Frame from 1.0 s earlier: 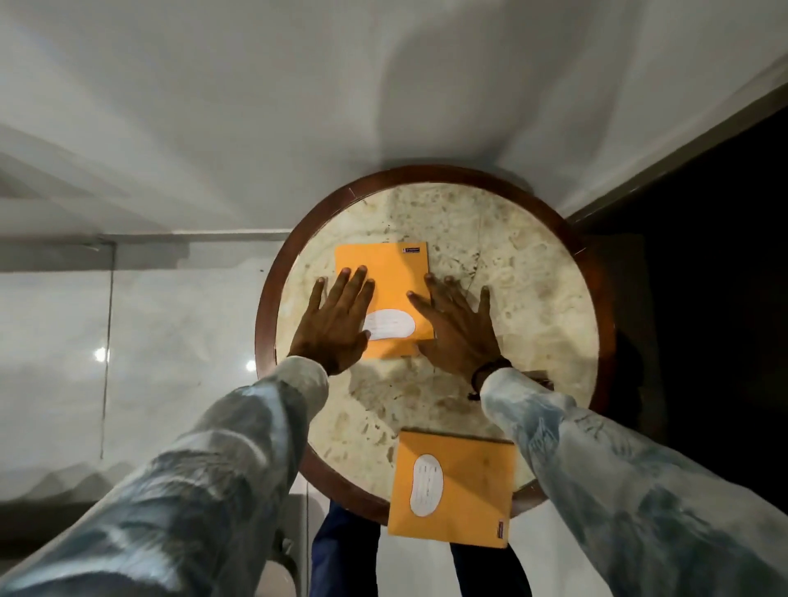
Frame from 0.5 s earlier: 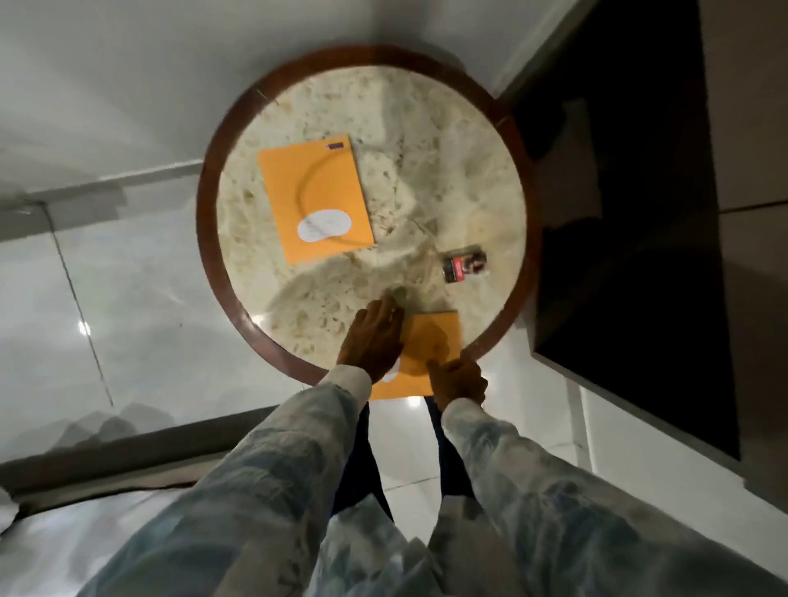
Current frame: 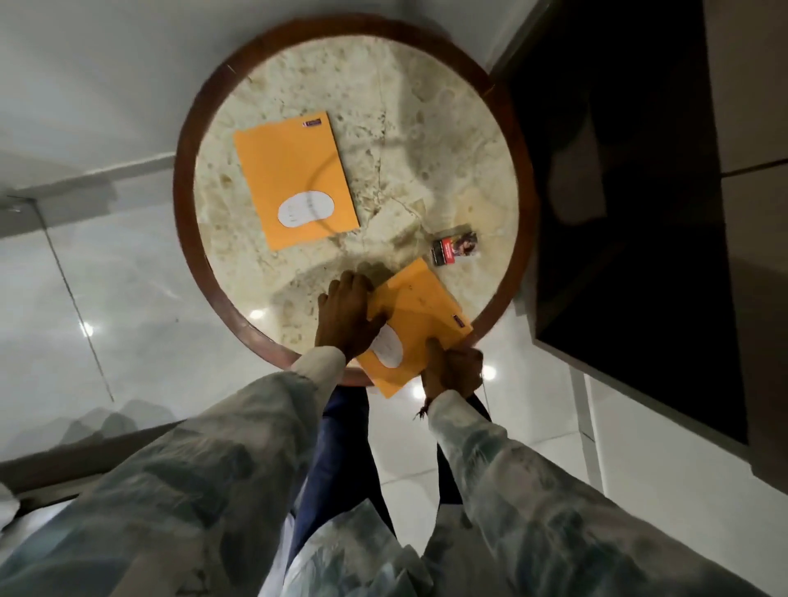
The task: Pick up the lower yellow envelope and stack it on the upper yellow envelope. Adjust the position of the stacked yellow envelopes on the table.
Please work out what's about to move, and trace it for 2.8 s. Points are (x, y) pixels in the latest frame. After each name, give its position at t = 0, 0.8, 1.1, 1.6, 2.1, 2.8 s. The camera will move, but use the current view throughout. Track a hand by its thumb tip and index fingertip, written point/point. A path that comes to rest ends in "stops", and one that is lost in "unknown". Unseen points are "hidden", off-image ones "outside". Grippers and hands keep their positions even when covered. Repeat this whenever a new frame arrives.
yellow envelope with white oval label: (409, 326) (283, 163) (262, 108) (284, 150) (280, 156) (293, 168)
yellow envelope with white oval label: (297, 180) (264, 97) (247, 54) hidden hidden hidden
small red and black box: (454, 247) (454, 247) (454, 247) (454, 247) (454, 247) (430, 181)
left hand: (385, 311)/(366, 287) (271, 178)/(245, 170) (249, 146)/(209, 104) (268, 174)/(235, 150) (266, 179)/(223, 150) (321, 189)/(287, 158)
right hand: (427, 337)/(451, 351) (311, 153)/(318, 154) (295, 92)/(311, 65) (306, 141)/(326, 132) (315, 138)/(347, 125) (411, 195)/(429, 179)

